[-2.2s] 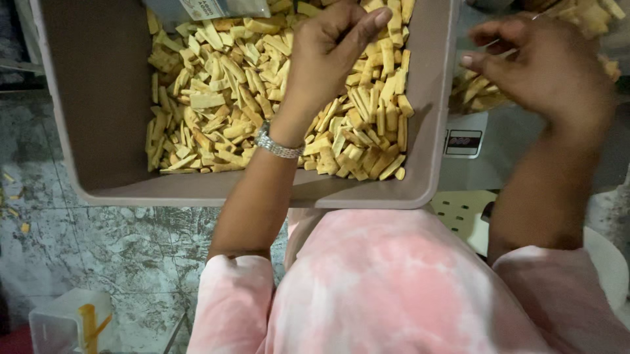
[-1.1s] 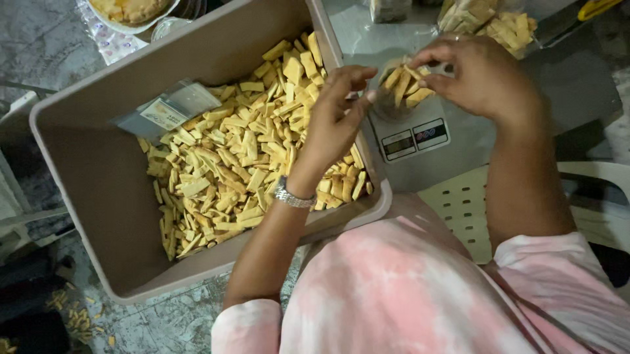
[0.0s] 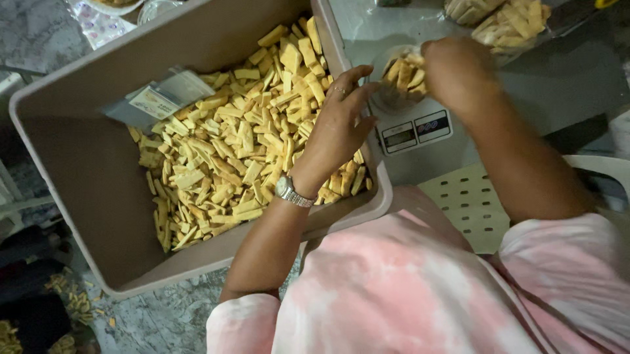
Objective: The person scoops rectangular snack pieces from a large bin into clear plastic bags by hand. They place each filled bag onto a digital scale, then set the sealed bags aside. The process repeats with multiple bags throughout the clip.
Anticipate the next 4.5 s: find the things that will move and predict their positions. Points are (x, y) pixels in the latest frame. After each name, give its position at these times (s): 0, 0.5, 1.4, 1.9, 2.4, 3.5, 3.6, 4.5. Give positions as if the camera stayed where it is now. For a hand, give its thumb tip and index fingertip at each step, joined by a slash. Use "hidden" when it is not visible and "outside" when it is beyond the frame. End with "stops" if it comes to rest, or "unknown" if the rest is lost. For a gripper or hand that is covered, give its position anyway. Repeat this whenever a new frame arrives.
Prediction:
large taupe plastic bin of snacks: (205, 136) (205, 136) (205, 136) (205, 136) (205, 136) (233, 162) (244, 158) (222, 101)
filled clear bag of snacks: (404, 77) (401, 75) (398, 72) (400, 69) (425, 45) hidden hidden hidden
left hand: (375, 124)/(379, 83) (378, 121)/(379, 74) (374, 120)/(378, 76) (371, 118)/(376, 74) (377, 119)/(378, 77) (114, 190)/(71, 175) (112, 194)/(73, 171) (141, 224)/(130, 219)
right hand: (442, 69)/(432, 53) (371, 60)/(360, 39) (420, 74)/(428, 65) (409, 71)/(427, 54) (460, 20)/(479, 28) (361, 140)/(354, 96) (375, 128)/(369, 89) (368, 54)/(377, 32)

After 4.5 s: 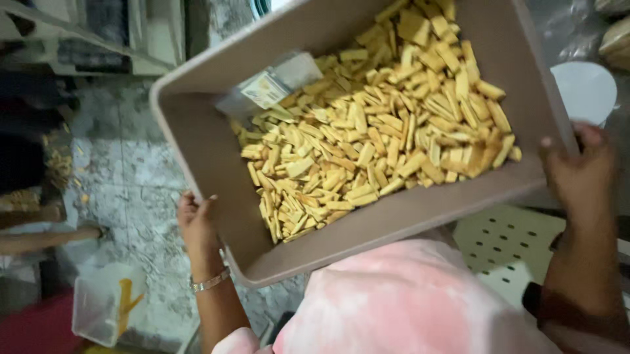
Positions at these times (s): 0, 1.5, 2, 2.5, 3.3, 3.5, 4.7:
large taupe plastic bin of snacks: (364, 123) (363, 155) (402, 182) (316, 326) stops
stack of empty labeled plastic bags: (269, 88) (269, 88) (269, 88) (269, 88) (269, 88) (269, 88) (312, 186)
left hand: (213, 198)/(203, 187) (349, 294)/(358, 301) (339, 314)/(352, 303) (334, 284)/(337, 266) (238, 221)/(216, 208) (286, 191)/(264, 172) (319, 205)/(307, 169)
right hand: (541, 150)/(564, 133) (514, 54)/(512, 25) (487, 60)/(483, 36) unknown

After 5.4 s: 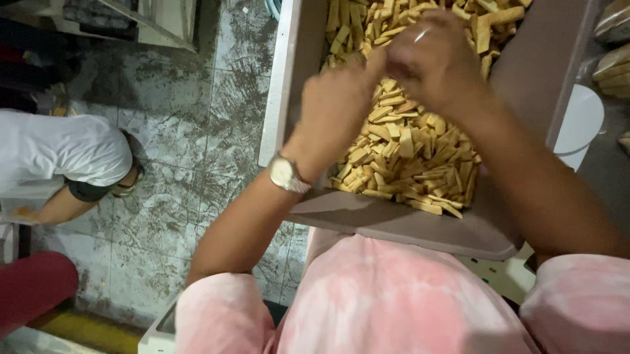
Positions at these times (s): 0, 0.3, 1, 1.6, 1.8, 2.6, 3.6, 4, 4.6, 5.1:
stack of empty labeled plastic bags: (328, 119) (329, 134) (336, 106) (332, 85) (327, 81) (327, 88) (320, 127) (319, 124) (318, 118) (353, 37)
clear plastic bag with Ugoy Ugoy label: hidden (406, 72) (455, 39) (450, 42) (442, 48) (390, 87) (207, 111) (233, 104) (240, 101) (315, 97)
left hand: (355, 78)/(366, 63) (370, 34)/(357, 35) (346, 126)/(338, 106) (333, 116)/(323, 92) (329, 106)/(322, 84) (378, 73)/(371, 56) (182, 118)/(173, 104) (207, 108)/(203, 96) (213, 106)/(209, 91) (292, 85)/(288, 74)
right hand: (388, 76)/(380, 52) (429, 65)/(433, 55) (476, 38)/(480, 25) (471, 40)/(472, 31) (466, 44)/(465, 34) (410, 80)/(402, 71) (351, 111)/(333, 102) (342, 109)/(335, 104) (349, 109)/(339, 109) (381, 44)/(373, 42)

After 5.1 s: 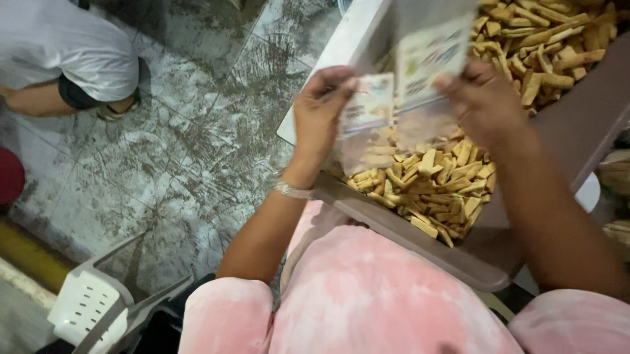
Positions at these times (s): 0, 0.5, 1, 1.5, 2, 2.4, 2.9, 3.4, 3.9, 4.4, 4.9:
stack of empty labeled plastic bags: (431, 61) (423, 95) (403, 92) (389, 95) (346, 156) (361, 119) stops
clear plastic bag with Ugoy Ugoy label: (366, 103) (380, 102) (399, 98) (440, 95) (471, 91) (475, 97) (467, 116) (479, 136) (478, 136) (477, 140) (463, 102)
left hand: (350, 83)/(349, 71) (388, 98)/(384, 78) (388, 100)/(387, 71) (375, 112)/(375, 87) (381, 113)/(375, 90) (469, 64)/(469, 68) (471, 58)/(453, 102) (487, 89)/(470, 109) (491, 113)/(484, 115) (482, 114)/(480, 114) (453, 94)/(458, 91)
right hand: (446, 76)/(438, 71) (433, 103)/(426, 90) (428, 102)/(417, 98) (459, 93)/(465, 92) (491, 83)/(505, 75) (506, 59)/(489, 82) (474, 83)/(465, 105) (518, 87)/(504, 105) (522, 94)/(504, 95) (523, 91)/(512, 95) (496, 90)/(500, 89)

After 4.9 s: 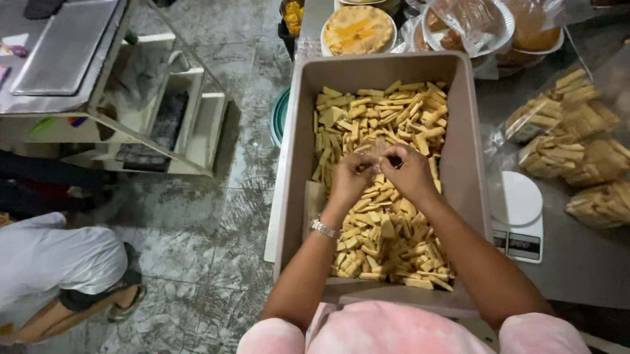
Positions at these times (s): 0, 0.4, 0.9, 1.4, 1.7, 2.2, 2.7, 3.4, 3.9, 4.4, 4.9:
clear plastic bag with Ugoy Ugoy label: (378, 167) (371, 146) (424, 180) (406, 218) (420, 190) (413, 217) (430, 204) (312, 136) (354, 137) (363, 146) (367, 143)
left hand: (369, 165)/(371, 162) (366, 173)/(374, 138) (387, 161)/(385, 145) (373, 155)/(392, 155) (375, 158)/(385, 147) (382, 163)/(387, 165) (401, 173)/(410, 167) (265, 135)/(283, 127) (308, 134)/(325, 141) (322, 138)/(330, 143) (324, 138)/(336, 142)
right hand: (391, 153)/(396, 151) (389, 160)/(381, 147) (391, 159)/(372, 158) (378, 208)/(373, 196) (392, 173)/(385, 163) (389, 211)/(379, 198) (411, 183)/(388, 186) (400, 128)/(400, 102) (398, 134)/(403, 106) (403, 141)/(414, 121) (449, 125)/(446, 109)

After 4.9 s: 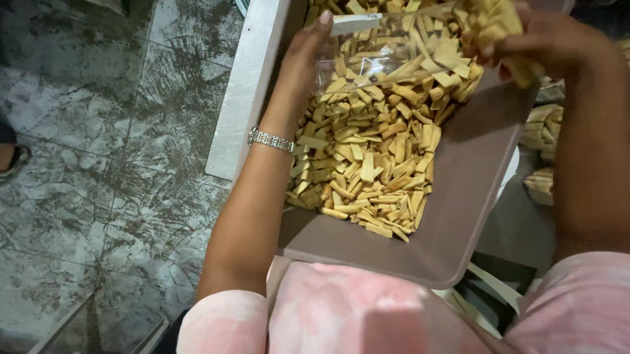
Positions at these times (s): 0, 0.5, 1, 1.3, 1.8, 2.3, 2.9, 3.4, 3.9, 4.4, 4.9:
clear plastic bag with Ugoy Ugoy label: (384, 49) (393, 48) (396, 65) (394, 62) (419, 88) (411, 81) (425, 90) (420, 94) (427, 84) (432, 91) (432, 96)
handful of yellow snack pieces: (497, 34) (499, 49) (476, 82) (440, 67) (396, 106) (387, 89) (397, 100) (390, 112) (399, 99) (388, 108) (392, 115)
left hand: (326, 21)/(333, 30) (348, 41)/outside (341, 33)/(340, 5) (338, 29)/(342, 8) (367, 42)/(385, 16) (363, 37)/(378, 21) (385, 59)/(396, 32) (381, 56)/(394, 33) (381, 49)/(387, 33) (386, 59)/(401, 33) (391, 57)/(403, 35)
right hand: (490, 53)/(490, 26) (490, 85)/(503, 65) (468, 64)/(455, 49) (459, 73)/(448, 44) (425, 95)/(405, 70) (432, 109)/(426, 76) (409, 119)/(416, 87) (409, 116)/(403, 91) (451, 94)/(446, 69) (406, 130)/(400, 90) (409, 121)/(396, 98)

